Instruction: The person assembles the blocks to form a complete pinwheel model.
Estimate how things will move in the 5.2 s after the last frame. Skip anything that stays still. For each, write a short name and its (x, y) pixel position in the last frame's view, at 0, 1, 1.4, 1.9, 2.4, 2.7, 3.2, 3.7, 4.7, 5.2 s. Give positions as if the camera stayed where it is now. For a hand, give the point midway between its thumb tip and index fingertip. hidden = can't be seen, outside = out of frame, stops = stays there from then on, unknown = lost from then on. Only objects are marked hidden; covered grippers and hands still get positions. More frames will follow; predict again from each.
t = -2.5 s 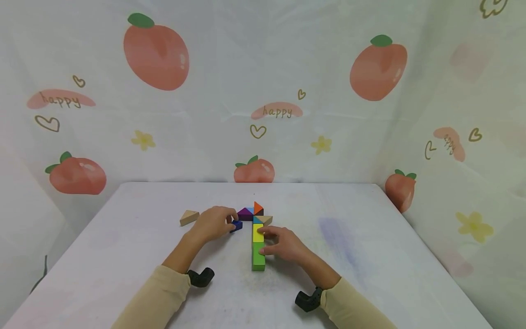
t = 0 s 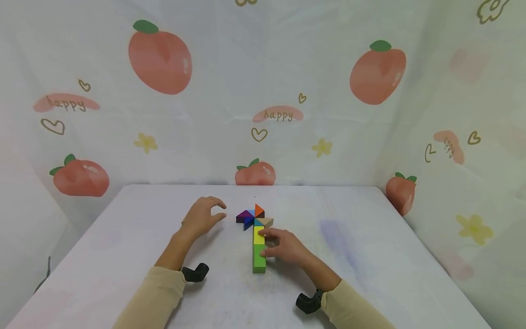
natural wood triangular block: hidden hidden (192, 218) (196, 220) (212, 221) (221, 221) (234, 222) (241, 228) (243, 234) (247, 234)
left hand: (222, 213) (196, 214) (191, 218) (194, 219) (209, 221) (219, 221) (232, 223) (241, 228) (240, 239) (245, 237)

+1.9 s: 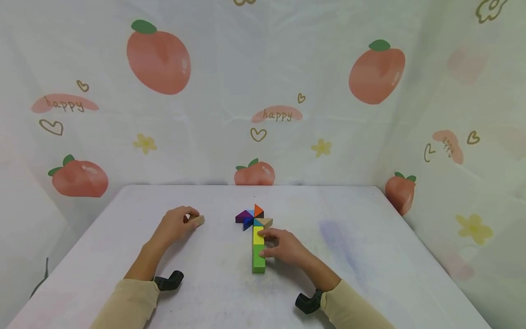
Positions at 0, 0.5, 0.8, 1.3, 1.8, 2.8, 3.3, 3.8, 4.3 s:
natural wood triangular block: (195, 220) (211, 221) (220, 222) (233, 222) (240, 228) (242, 234) (246, 234) stops
left hand: (193, 220) (209, 222) (218, 221) (231, 223) (240, 228) (239, 240) (244, 237) (249, 233) (250, 232)

